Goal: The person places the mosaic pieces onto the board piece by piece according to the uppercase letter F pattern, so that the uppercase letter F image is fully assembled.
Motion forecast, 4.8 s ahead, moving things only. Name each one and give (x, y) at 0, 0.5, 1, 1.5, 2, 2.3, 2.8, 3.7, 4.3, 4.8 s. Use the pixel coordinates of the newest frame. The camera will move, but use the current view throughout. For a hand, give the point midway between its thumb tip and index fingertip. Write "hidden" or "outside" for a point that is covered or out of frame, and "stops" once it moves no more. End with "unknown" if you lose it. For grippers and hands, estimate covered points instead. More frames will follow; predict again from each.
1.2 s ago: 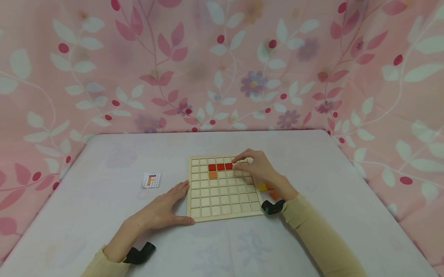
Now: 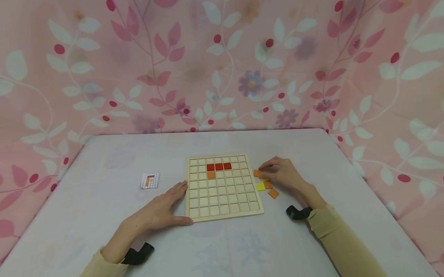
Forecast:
orange square tile: (257, 173) (257, 173) (258, 173) (258, 172) (258, 169) (253, 168) (235, 172) (212, 182) stops
right hand: (259, 173) (258, 175) (259, 174) (259, 173) (258, 171) (253, 170) (235, 173) (212, 183) stops

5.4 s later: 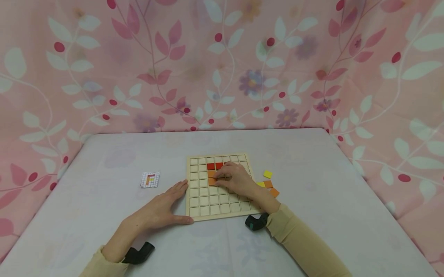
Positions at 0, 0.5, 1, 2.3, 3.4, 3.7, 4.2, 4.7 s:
orange square tile: (268, 184) (268, 184) (268, 184) (270, 184) (269, 181) (269, 180) (268, 179) (252, 179)
right hand: (212, 183) (212, 183) (219, 179) (269, 181) (271, 181) (271, 181) (270, 179) (254, 180)

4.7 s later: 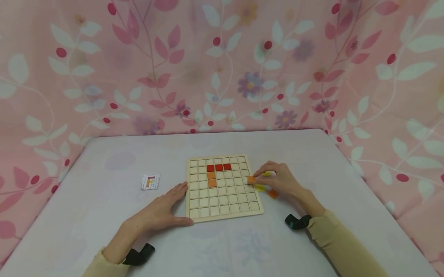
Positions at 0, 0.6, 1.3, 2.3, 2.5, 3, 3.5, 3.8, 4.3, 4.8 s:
orange square tile: (251, 180) (218, 182) (213, 192) stops
right hand: (253, 181) (221, 184) (212, 193) (213, 193) (213, 193) (213, 192) (213, 192) (214, 192) (217, 189) (252, 180)

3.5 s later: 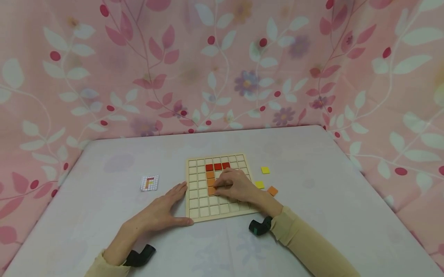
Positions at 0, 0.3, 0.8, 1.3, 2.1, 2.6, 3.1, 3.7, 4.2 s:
right hand: (212, 192) (213, 191) (216, 189) (251, 178) (274, 179) (272, 187) (272, 189) (272, 186) (272, 184)

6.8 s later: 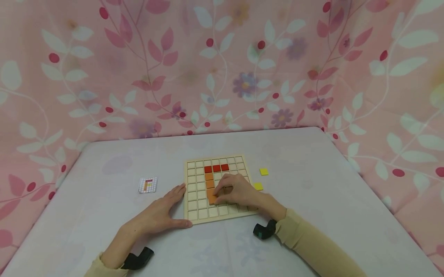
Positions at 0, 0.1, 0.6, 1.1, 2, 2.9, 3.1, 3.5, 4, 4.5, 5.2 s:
yellow square tile: (264, 172) (264, 172) (264, 172) (264, 172) hidden (263, 171) (263, 171) (263, 171) (253, 173) (236, 177) (222, 181)
right hand: (212, 201) (212, 202) (212, 203) (212, 203) (238, 181) (265, 171) (265, 173) (264, 172) (255, 174) (238, 178) (223, 181)

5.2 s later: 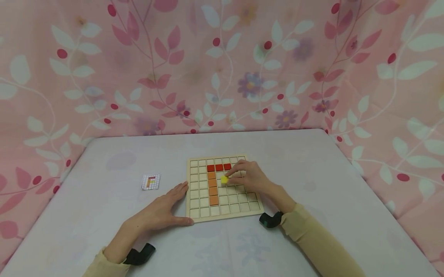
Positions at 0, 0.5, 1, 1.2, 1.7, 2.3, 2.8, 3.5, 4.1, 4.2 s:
right hand: (226, 181) (221, 183) (221, 183) (222, 183) (221, 183) (221, 183) (221, 182) (249, 175) (265, 178) (265, 180)

